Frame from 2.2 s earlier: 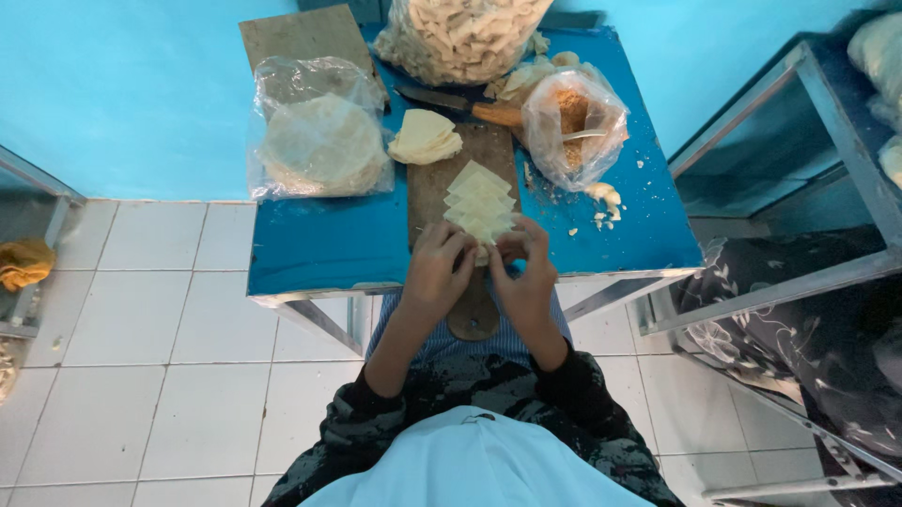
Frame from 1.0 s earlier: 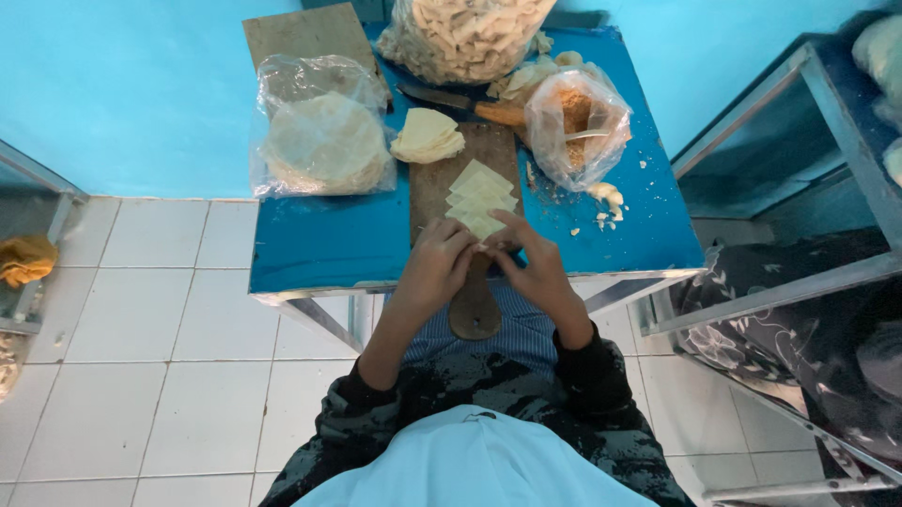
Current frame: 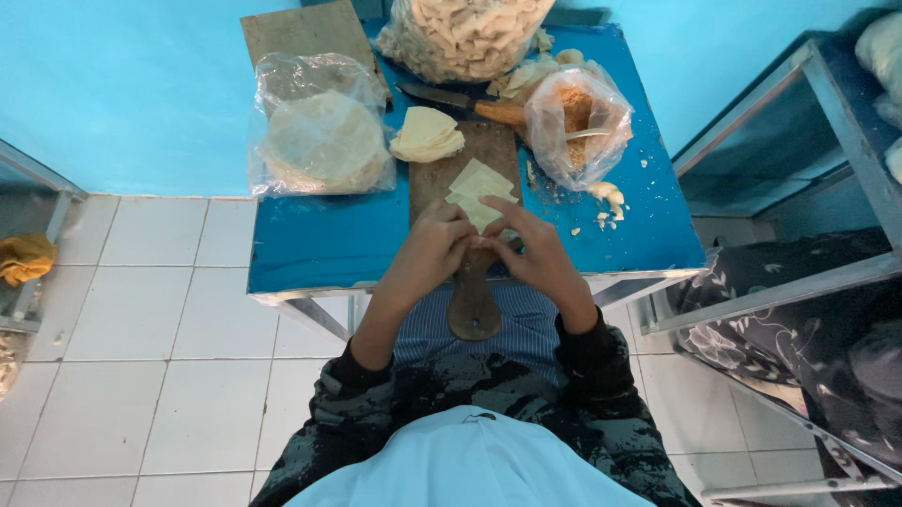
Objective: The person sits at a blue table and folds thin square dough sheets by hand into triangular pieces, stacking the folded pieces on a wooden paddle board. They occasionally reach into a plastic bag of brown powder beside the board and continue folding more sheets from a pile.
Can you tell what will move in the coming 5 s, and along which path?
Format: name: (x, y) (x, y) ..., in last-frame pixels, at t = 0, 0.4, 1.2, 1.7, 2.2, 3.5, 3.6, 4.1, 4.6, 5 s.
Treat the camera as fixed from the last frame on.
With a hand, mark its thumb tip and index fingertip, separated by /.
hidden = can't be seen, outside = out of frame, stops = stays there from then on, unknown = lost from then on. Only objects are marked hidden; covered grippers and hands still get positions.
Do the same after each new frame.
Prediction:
thin pale dough sheet: (478, 234) (482, 235) (485, 236) (480, 230) (480, 228) (492, 229) (492, 230) (719, 14) hidden hidden
left hand: (472, 242)/(472, 237) (470, 236)/(472, 231) (474, 236)/(471, 231) (472, 234)/(471, 229) (471, 231)/(470, 225) (485, 237)/(471, 198) (486, 239)/(470, 199) (460, 215)/(445, 194) (462, 218)/(448, 197) (465, 223)/(449, 199)
right hand: (488, 245)/(485, 198) (493, 246)/(490, 185) (494, 253)/(502, 217) (484, 240)/(482, 205) (485, 239)/(477, 197) (502, 233)/(523, 178) (501, 234)/(520, 178) (686, 29)/(761, 9) unknown

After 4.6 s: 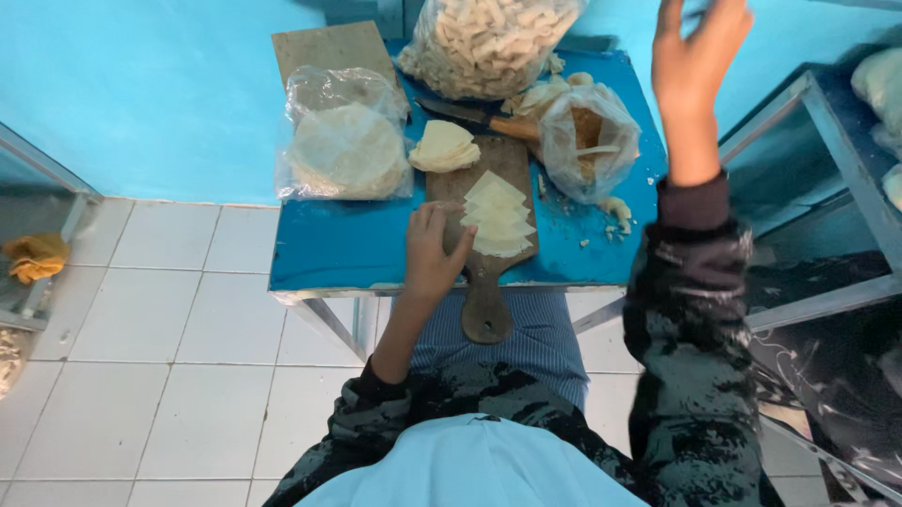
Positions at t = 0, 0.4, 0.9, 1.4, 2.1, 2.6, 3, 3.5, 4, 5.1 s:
small white plastic spoon: (596, 151) (593, 150) (599, 153) (604, 155) (518, 231) (509, 239) (596, 184) (584, 158) stops
left hand: (473, 228)/(459, 207) (474, 233)/(460, 210) (476, 235)/(463, 214) (475, 248)/(457, 230) (468, 238)/(464, 234) (473, 235)/(467, 232) (475, 236)/(475, 233) (484, 247)/(484, 242) stops

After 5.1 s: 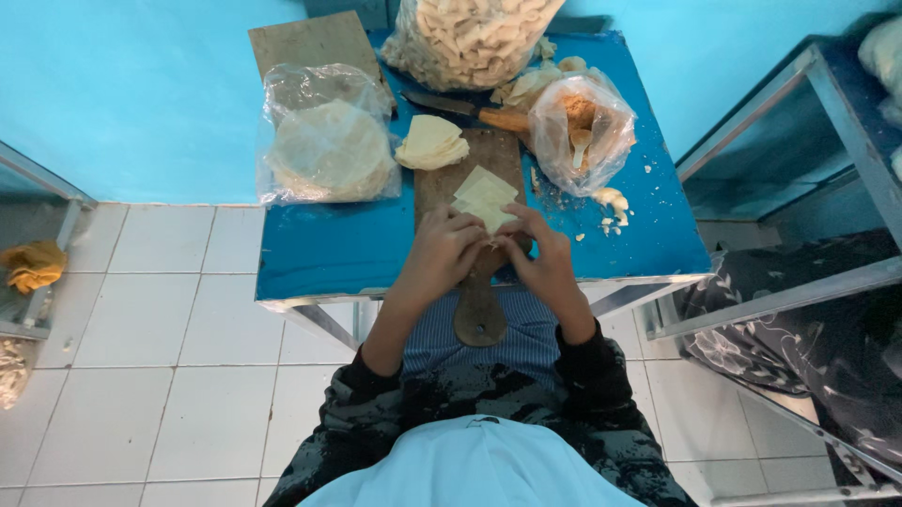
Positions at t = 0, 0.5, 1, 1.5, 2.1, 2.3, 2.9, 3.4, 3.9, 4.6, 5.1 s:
thin pale dough sheet: (489, 232) (491, 230) (486, 229) (487, 227) (487, 226) (485, 227) (492, 210) (602, 106) hidden hidden hidden
left hand: (482, 247)/(482, 238) (483, 231)/(482, 227) (481, 241)/(479, 234) (475, 227)/(478, 224) (476, 226)/(477, 217) (476, 221)/(478, 215) (486, 220)/(472, 182) (480, 215)/(462, 184) (468, 226)/(448, 203) (471, 225)/(460, 212) (476, 228)/(460, 211)
right hand: (500, 240)/(507, 207) (499, 232)/(502, 188) (499, 236)/(495, 193) (497, 228)/(493, 168) (494, 223)/(489, 179) (497, 226)/(493, 189) (500, 213)/(522, 161) (585, 114)/(641, 63) unknown

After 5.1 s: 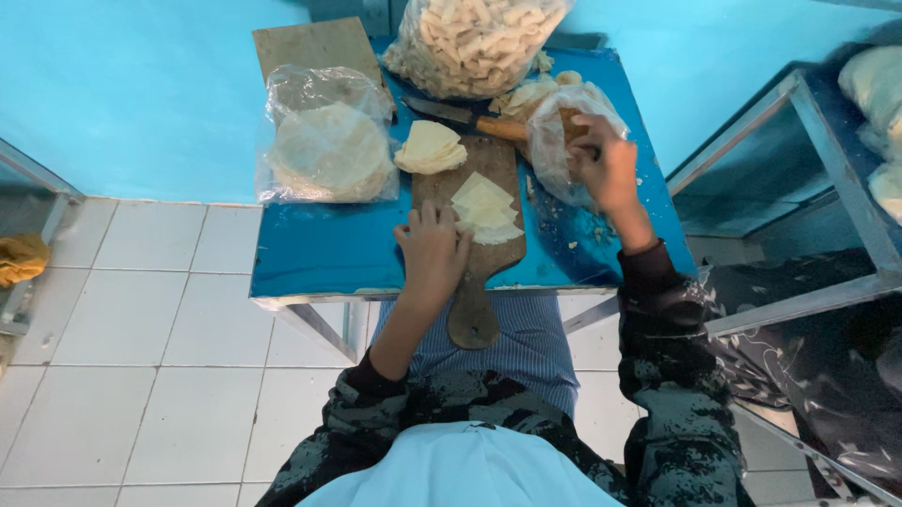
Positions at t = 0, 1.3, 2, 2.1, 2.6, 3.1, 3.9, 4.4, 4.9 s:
small white plastic spoon: hidden (498, 224) (569, 159) stops
thin pale dough sheet: (490, 228) (490, 228) (492, 228) (491, 228) (491, 227) (484, 217) stops
left hand: (469, 234)/(454, 217) (461, 230)/(455, 201) (474, 229)/(474, 203) (472, 227)/(473, 202) (476, 233)/(478, 204) (479, 233)/(478, 196) (474, 232)/(477, 189) (470, 218)/(478, 173) (478, 224)/(475, 203)
right hand: (579, 150)/(579, 126) (536, 236)/(542, 223) (577, 191)/(587, 153) (542, 213)/(555, 180) (510, 230)/(524, 191) (491, 235)/(496, 196) (493, 233)/(500, 198) (491, 222)/(495, 178) (487, 223)/(488, 173)

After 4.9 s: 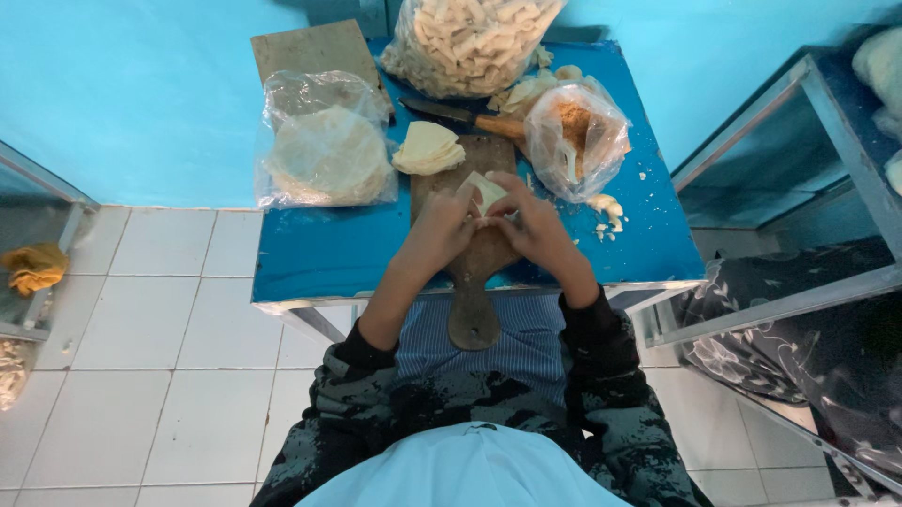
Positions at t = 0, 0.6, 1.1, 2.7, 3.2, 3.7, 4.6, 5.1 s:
small white plastic spoon: (571, 158) (571, 158) (571, 158) (571, 158) (578, 151) (583, 147) (587, 149) (542, 185)
thin pale dough sheet: (485, 210) (486, 210) (482, 211) (692, 25) hidden hidden hidden hidden
left hand: (482, 223)/(479, 202) (477, 215)/(473, 210) (471, 217)/(473, 211) (488, 185)/(467, 149) (481, 187)/(466, 172) (477, 192)/(464, 177) (470, 210)/(459, 199) (463, 211)/(456, 191)
right hand: (491, 222)/(490, 172) (494, 219)/(490, 195) (491, 218)/(486, 169) (672, 51)/(767, 36) (590, 96)/(601, 79) (574, 173)/(588, 140) (620, 142)/(632, 118) (585, 186)/(599, 162)

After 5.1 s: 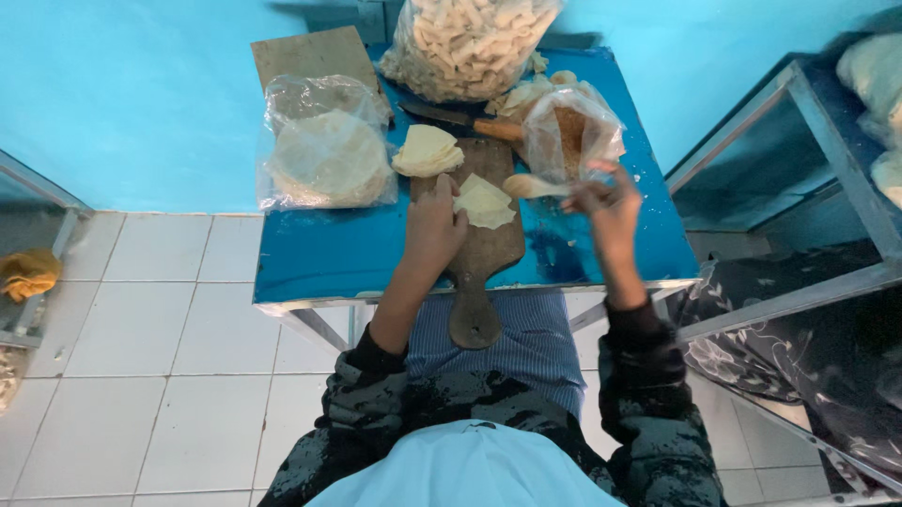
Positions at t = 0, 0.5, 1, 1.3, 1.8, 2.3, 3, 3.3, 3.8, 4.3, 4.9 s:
small white plastic spoon: (538, 187) (496, 210) (593, 148) (585, 138) stops
left hand: (461, 214)/(454, 194) (464, 205)/(454, 188) (470, 212)/(476, 192) (471, 212)/(478, 196) (477, 212)/(481, 204) (478, 217)/(477, 213) (470, 204)/(474, 200) (471, 201)/(473, 197) (473, 211)/(474, 205) (471, 199)/(473, 196) (469, 190)/(472, 185)
right hand: (581, 188)/(594, 165) (531, 220)/(538, 198) (598, 181)/(620, 144) (507, 218)/(518, 186) (494, 214)/(500, 176) (497, 225)/(493, 189) (492, 204)/(489, 168) (488, 208)/(486, 170) (493, 205)/(485, 167) (486, 203)/(484, 162) (484, 196)/(482, 159)

